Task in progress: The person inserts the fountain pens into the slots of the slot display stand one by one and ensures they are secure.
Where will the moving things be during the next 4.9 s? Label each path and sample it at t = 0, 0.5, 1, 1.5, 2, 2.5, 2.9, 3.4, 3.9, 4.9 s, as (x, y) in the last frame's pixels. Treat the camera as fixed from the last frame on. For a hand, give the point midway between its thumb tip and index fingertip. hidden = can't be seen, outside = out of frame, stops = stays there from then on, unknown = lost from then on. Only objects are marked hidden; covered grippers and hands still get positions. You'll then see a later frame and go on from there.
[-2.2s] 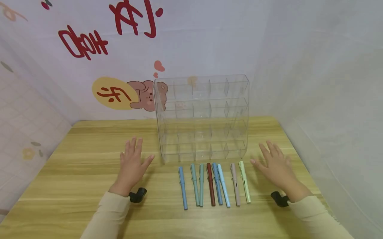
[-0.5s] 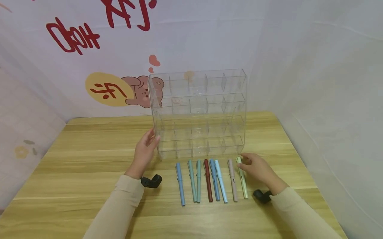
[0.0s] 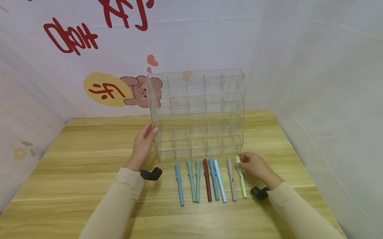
pale green fountain pen: (241, 177) (241, 177) (241, 177) (243, 175) (242, 164) (239, 140) (232, 114) (231, 81) (226, 65) (210, 70)
right hand: (238, 161) (238, 161) (238, 162) (239, 158) (245, 145) (247, 123) (246, 97) (250, 65) (248, 53) (226, 59)

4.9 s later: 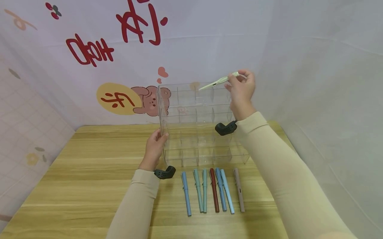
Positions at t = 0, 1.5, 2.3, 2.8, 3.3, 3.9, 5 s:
pale green fountain pen: (219, 82) (213, 87) stops
right hand: (234, 71) (224, 78) (237, 88) (245, 117) (241, 146) (239, 165) (235, 175)

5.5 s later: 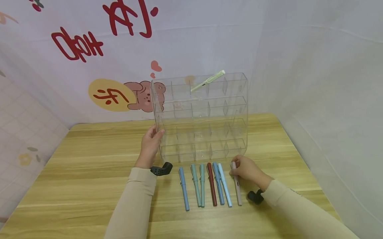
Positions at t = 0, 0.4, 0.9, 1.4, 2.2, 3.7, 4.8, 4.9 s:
grey-pink fountain pen: (237, 183) (238, 181) (236, 173) (239, 157) (247, 116) (244, 73) (228, 78) (228, 78)
right hand: (232, 171) (234, 167) (237, 156) (246, 138) (260, 100) (263, 64) (242, 68) (242, 69)

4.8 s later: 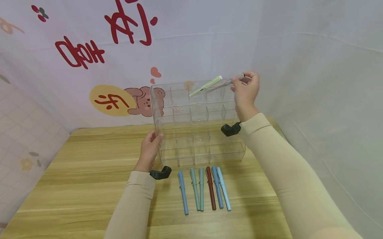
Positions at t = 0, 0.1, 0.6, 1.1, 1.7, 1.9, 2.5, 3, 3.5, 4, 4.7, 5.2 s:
right hand: (239, 74) (239, 74) (236, 74) (236, 75) (245, 96) (239, 114) (225, 150) (220, 164) (219, 172) stops

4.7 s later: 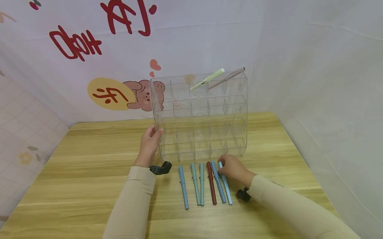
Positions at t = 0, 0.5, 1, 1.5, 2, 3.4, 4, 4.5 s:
light blue fountain pen: (226, 183) (227, 182) (229, 179) (231, 160) (231, 132) (218, 98) (212, 101) (209, 104)
right hand: (220, 169) (222, 167) (225, 161) (231, 141) (238, 114) (234, 88) (225, 93) (221, 96)

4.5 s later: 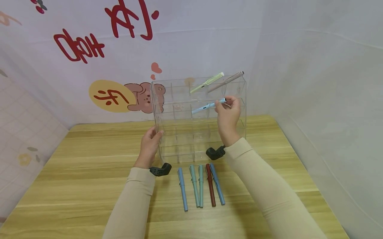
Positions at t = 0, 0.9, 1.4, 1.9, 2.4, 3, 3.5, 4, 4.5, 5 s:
right hand: (221, 99) (220, 101) (227, 110) (222, 140) (215, 158) (212, 166) (211, 169) (211, 169) (213, 172) (216, 166)

